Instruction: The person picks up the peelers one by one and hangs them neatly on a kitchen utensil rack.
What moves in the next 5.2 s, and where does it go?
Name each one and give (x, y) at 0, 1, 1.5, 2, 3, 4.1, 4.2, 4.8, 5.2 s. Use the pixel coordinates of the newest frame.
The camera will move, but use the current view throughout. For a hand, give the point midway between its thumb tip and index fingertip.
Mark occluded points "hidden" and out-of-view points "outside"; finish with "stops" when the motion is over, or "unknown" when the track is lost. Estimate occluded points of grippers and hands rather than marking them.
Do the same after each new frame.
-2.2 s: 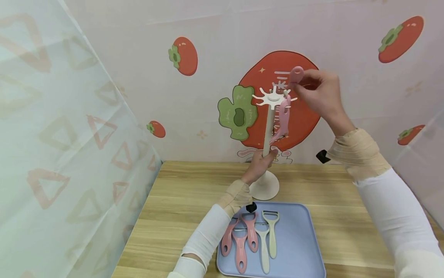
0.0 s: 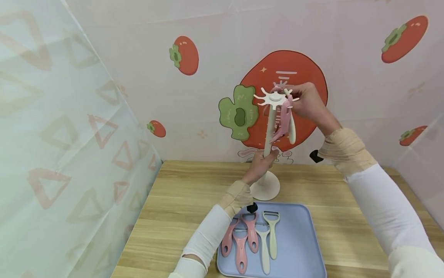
left hand: (272, 158) (271, 158) (271, 158) (272, 158) (272, 162) (233, 206) (233, 214) (228, 238) (228, 238)
right hand: (276, 97) (279, 104) (277, 102) (277, 104) (281, 115) (255, 151) stops

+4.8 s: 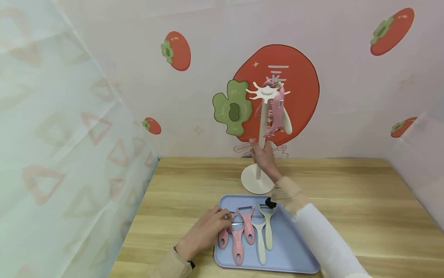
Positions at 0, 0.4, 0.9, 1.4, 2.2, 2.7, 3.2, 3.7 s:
pink peeler: (224, 233) (223, 235) (224, 239) (228, 243) (233, 222) (237, 190) (241, 154) (248, 134)
left hand: (224, 232) (225, 232) (227, 233) (228, 238) (228, 220) (236, 195) (239, 161) (246, 137)

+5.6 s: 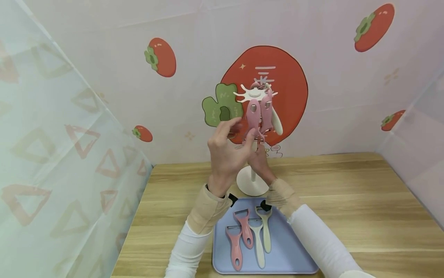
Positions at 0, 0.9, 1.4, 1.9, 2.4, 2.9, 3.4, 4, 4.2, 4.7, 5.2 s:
pink peeler: (235, 249) (235, 249) (235, 249) (235, 249) (235, 252) (237, 249) (237, 222) (234, 203) (233, 188) (222, 155) (223, 127)
left hand: (245, 125) (236, 164) (238, 199) (236, 240) (233, 248) (233, 245) (234, 224) (234, 202) (231, 189) (223, 157) (221, 129)

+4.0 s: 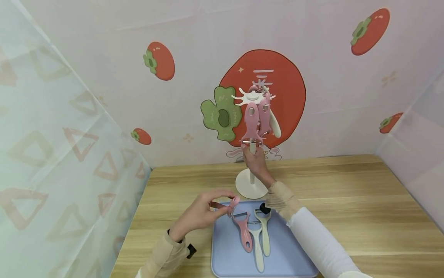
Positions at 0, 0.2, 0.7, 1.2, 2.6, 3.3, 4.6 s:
pink peeler: (232, 205) (231, 191) (221, 157) (221, 129) (237, 104) (239, 109) (239, 112)
left hand: (232, 205) (230, 192) (221, 160) (219, 132) (235, 103) (237, 109) (235, 182)

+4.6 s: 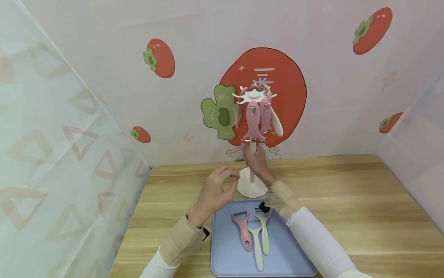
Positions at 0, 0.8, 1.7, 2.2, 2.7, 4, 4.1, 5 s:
pink peeler: (244, 231) (244, 234) (239, 236) (233, 229) (233, 223) (228, 138) (228, 132) (237, 116)
left hand: (235, 181) (239, 223) (234, 229) (227, 223) (227, 219) (227, 143) (227, 137) (234, 120)

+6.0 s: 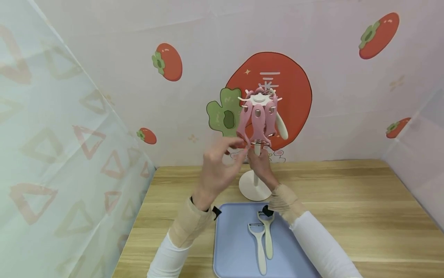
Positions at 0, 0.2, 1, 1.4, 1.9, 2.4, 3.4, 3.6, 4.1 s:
cream white peeler: (261, 249) (261, 249) (261, 249) (261, 249) (261, 249) (258, 250) (243, 226) (239, 221) (229, 195)
left hand: (243, 148) (255, 173) (260, 231) (256, 242) (253, 242) (252, 248) (240, 232) (239, 223) (231, 192)

